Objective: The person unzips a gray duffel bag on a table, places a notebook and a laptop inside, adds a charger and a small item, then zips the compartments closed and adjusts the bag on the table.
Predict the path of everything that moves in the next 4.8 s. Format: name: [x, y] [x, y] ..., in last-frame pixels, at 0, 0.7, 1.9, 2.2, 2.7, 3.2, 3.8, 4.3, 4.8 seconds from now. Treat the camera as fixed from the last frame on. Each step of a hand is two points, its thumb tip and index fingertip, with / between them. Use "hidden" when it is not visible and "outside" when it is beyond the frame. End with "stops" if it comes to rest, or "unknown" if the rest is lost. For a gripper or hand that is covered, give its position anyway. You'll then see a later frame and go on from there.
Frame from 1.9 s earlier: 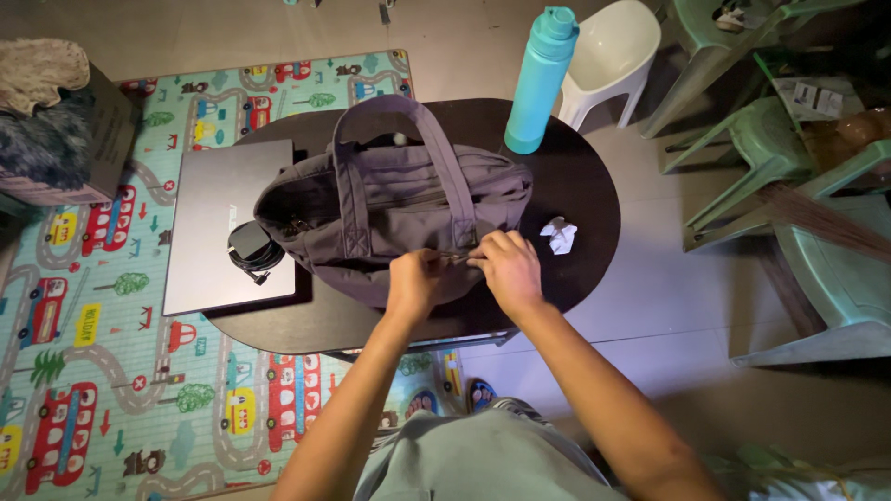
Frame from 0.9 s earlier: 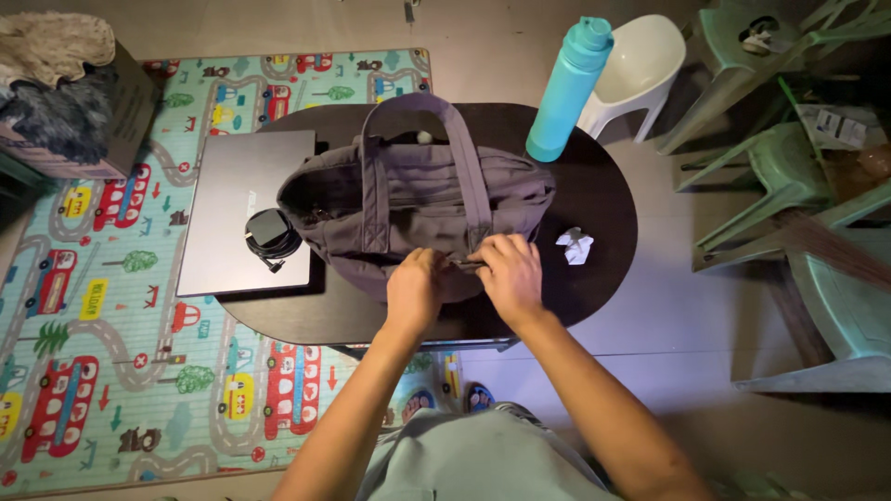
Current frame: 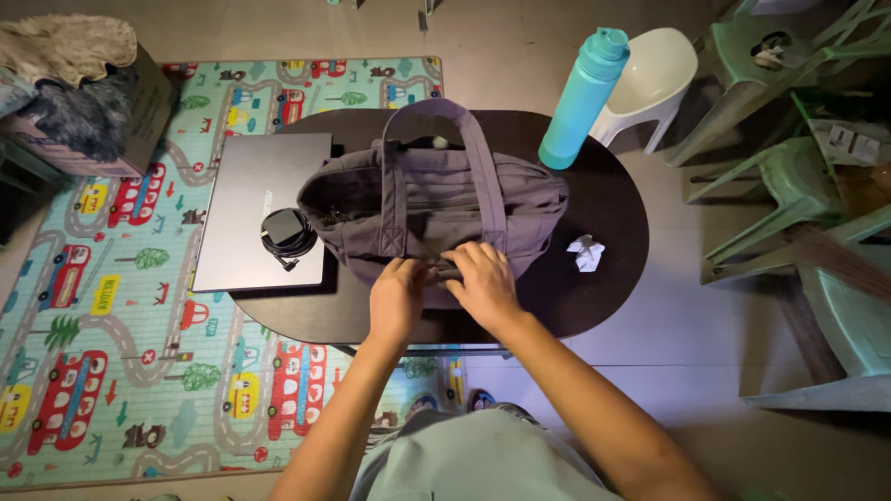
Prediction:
gray fabric duffel bag: [433, 217] [431, 216] [436, 215] [430, 216] [432, 219] [441, 210] [443, 201] [438, 199] [446, 201]
left hand: [430, 269]/[425, 266] [380, 268]/[374, 271] [341, 257]/[337, 258] [315, 238]/[301, 241] [329, 223]/[334, 221] [417, 296]/[408, 312] [435, 255]/[416, 284] [410, 254]/[414, 238] [414, 247]/[356, 202]
right hand: [448, 284]/[446, 256] [443, 284]/[445, 264] [405, 281]/[409, 272] [458, 232]/[480, 207] [520, 214]/[553, 192] [508, 139]/[513, 113] [476, 133]/[496, 92] [490, 192]/[493, 154] [558, 231]/[568, 243]

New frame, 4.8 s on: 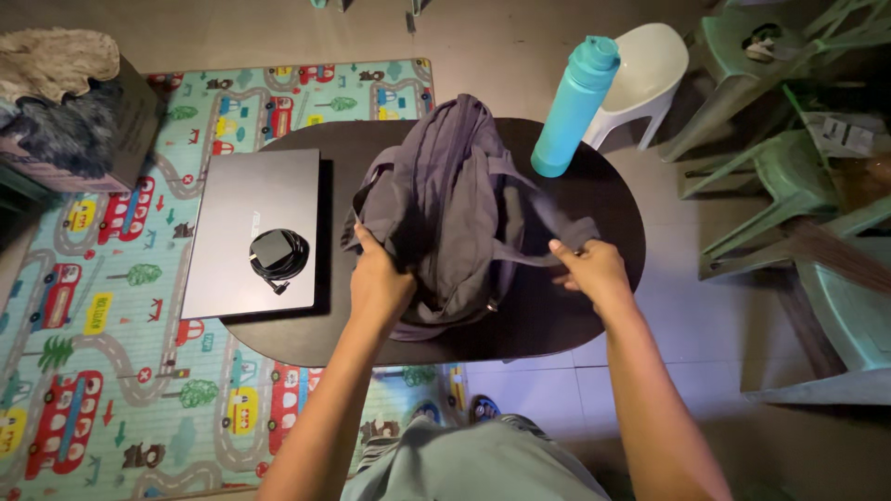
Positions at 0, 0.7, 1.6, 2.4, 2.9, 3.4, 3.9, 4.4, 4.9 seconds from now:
left hand: [409, 267]/[349, 224] [420, 307]/[414, 292] [438, 300]/[430, 285] [461, 284]/[429, 268] [452, 265]/[442, 272] [451, 278]/[444, 285] [451, 236]/[442, 240] [450, 243]/[445, 252] [467, 216]/[439, 213]
right hand: [555, 246]/[564, 257] [441, 313]/[426, 294] [450, 275]/[442, 264] [456, 241]/[454, 225] [452, 250]/[449, 235] [457, 209]/[457, 194] [452, 217]/[450, 200] [460, 187]/[465, 177] [455, 184]/[459, 173]

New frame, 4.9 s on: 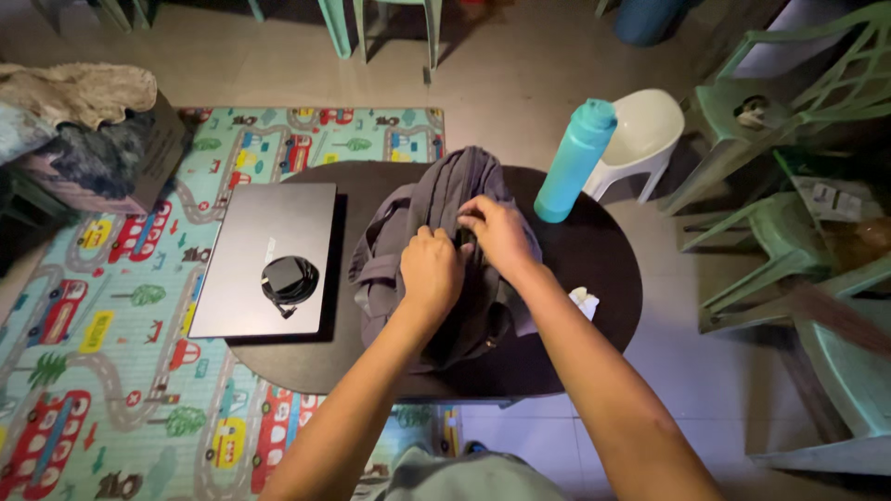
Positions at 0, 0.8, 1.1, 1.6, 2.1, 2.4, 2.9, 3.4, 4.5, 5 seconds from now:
left hand: [471, 250]/[444, 245] [456, 235]/[447, 243] [456, 240]/[447, 246] [453, 222]/[443, 227] [451, 222]/[446, 230] [448, 224]/[444, 228] [461, 210]/[446, 211] [456, 214]/[448, 216] [461, 197]/[451, 202] [460, 198]/[449, 203]
right hand: [462, 219]/[465, 209] [461, 225]/[463, 216] [463, 211]/[468, 201] [461, 217]/[462, 209] [465, 202]/[468, 194] [466, 193]/[470, 186] [465, 201]/[468, 192] [471, 180]/[472, 175] [474, 170]/[475, 165] [471, 163]/[476, 157]

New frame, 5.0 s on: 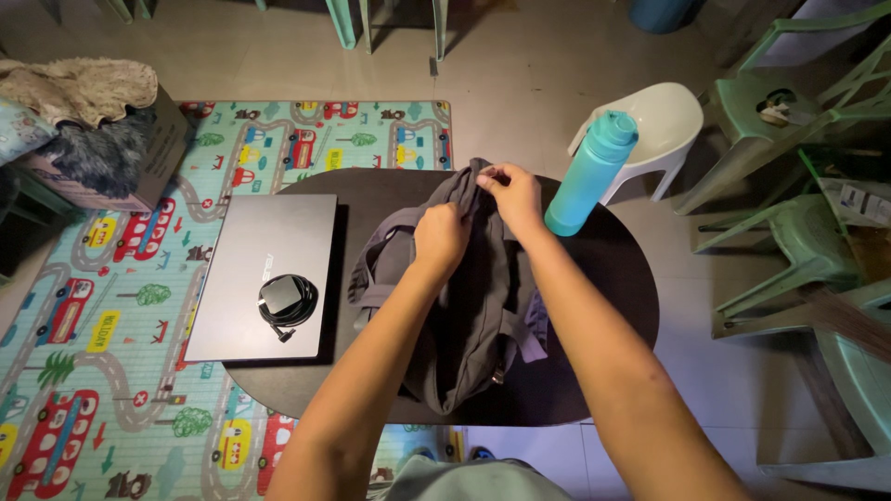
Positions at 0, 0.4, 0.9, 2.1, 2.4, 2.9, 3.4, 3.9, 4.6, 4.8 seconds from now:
gray fabric duffel bag: [448, 284] [448, 285] [448, 282] [447, 288] [445, 285] [448, 288] [447, 290] [448, 295] [445, 308] [450, 303]
left hand: [468, 216]/[456, 221] [467, 218]/[458, 221] [461, 217]/[454, 218] [402, 254]/[394, 193] [370, 245]/[367, 195] [370, 250]/[362, 209] [382, 275]/[368, 221] [372, 289]/[351, 231] [295, 313]/[262, 301] [316, 302]/[245, 288]
right hand: [480, 179]/[485, 173] [477, 177]/[480, 168] [479, 175]/[484, 166] [514, 261]/[494, 230] [529, 272]/[500, 249] [482, 279]/[514, 231] [523, 253]/[514, 226] [538, 263]/[522, 235] [454, 325]/[446, 307] [458, 330]/[453, 310]

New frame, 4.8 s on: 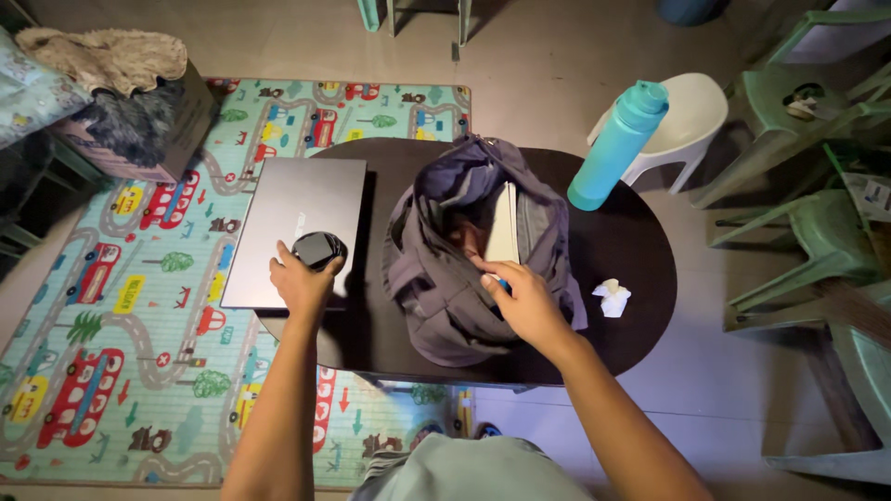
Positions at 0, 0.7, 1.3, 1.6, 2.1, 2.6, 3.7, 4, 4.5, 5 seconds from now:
black charger with coiled cable: [319, 252] [328, 244] [433, 193] [501, 208] [521, 233] [501, 209] [533, 195] [620, 235] [662, 234] [650, 247]
left hand: [341, 261]/[275, 242] [341, 256]/[314, 229] [455, 221]/[421, 158] [501, 243]/[469, 164] [440, 234]/[434, 203] [389, 232]/[402, 197] [453, 213]/[448, 199] [479, 235]/[477, 216] [484, 256]/[487, 246] [479, 280]/[473, 280]
right hand: [484, 281]/[480, 264] [484, 279]/[483, 264] [485, 212]/[483, 186] [489, 216]/[482, 198] [527, 227]/[515, 224] [512, 208]/[501, 205] [552, 191]/[538, 187] [638, 227]/[614, 223] [690, 226]/[651, 224] [674, 233]/[651, 235]

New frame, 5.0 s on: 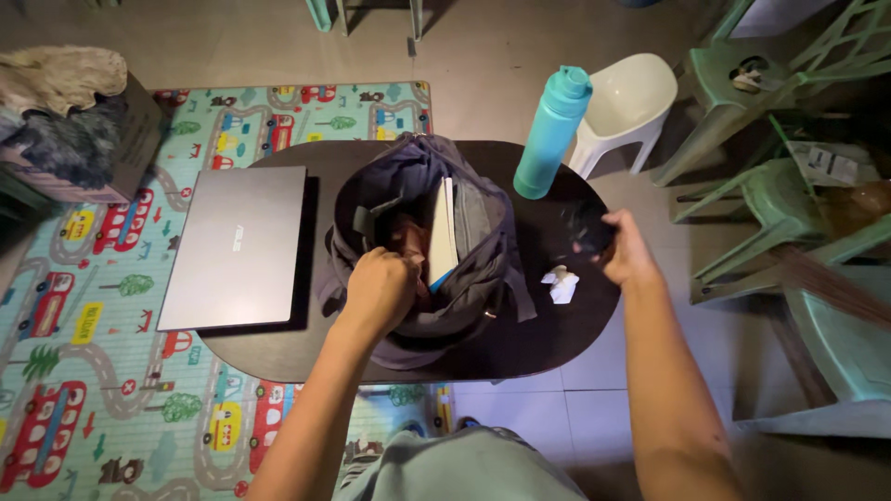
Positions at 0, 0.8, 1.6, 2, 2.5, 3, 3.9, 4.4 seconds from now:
black charger with coiled cable: [588, 230] [540, 260] stops
left hand: [414, 279]/[408, 279] [417, 258]/[405, 247] [366, 181]/[360, 174] [323, 189]/[304, 219] [323, 214]/[312, 224] [305, 227]/[300, 242] [236, 280]/[185, 281] [234, 275]/[192, 284]
right hand: [609, 213]/[589, 217] [544, 238]/[546, 235] [459, 199]/[459, 188] [362, 215]/[360, 201] [397, 234]/[398, 221] [424, 247]/[418, 236] [274, 289]/[290, 258] [289, 288]/[305, 284]

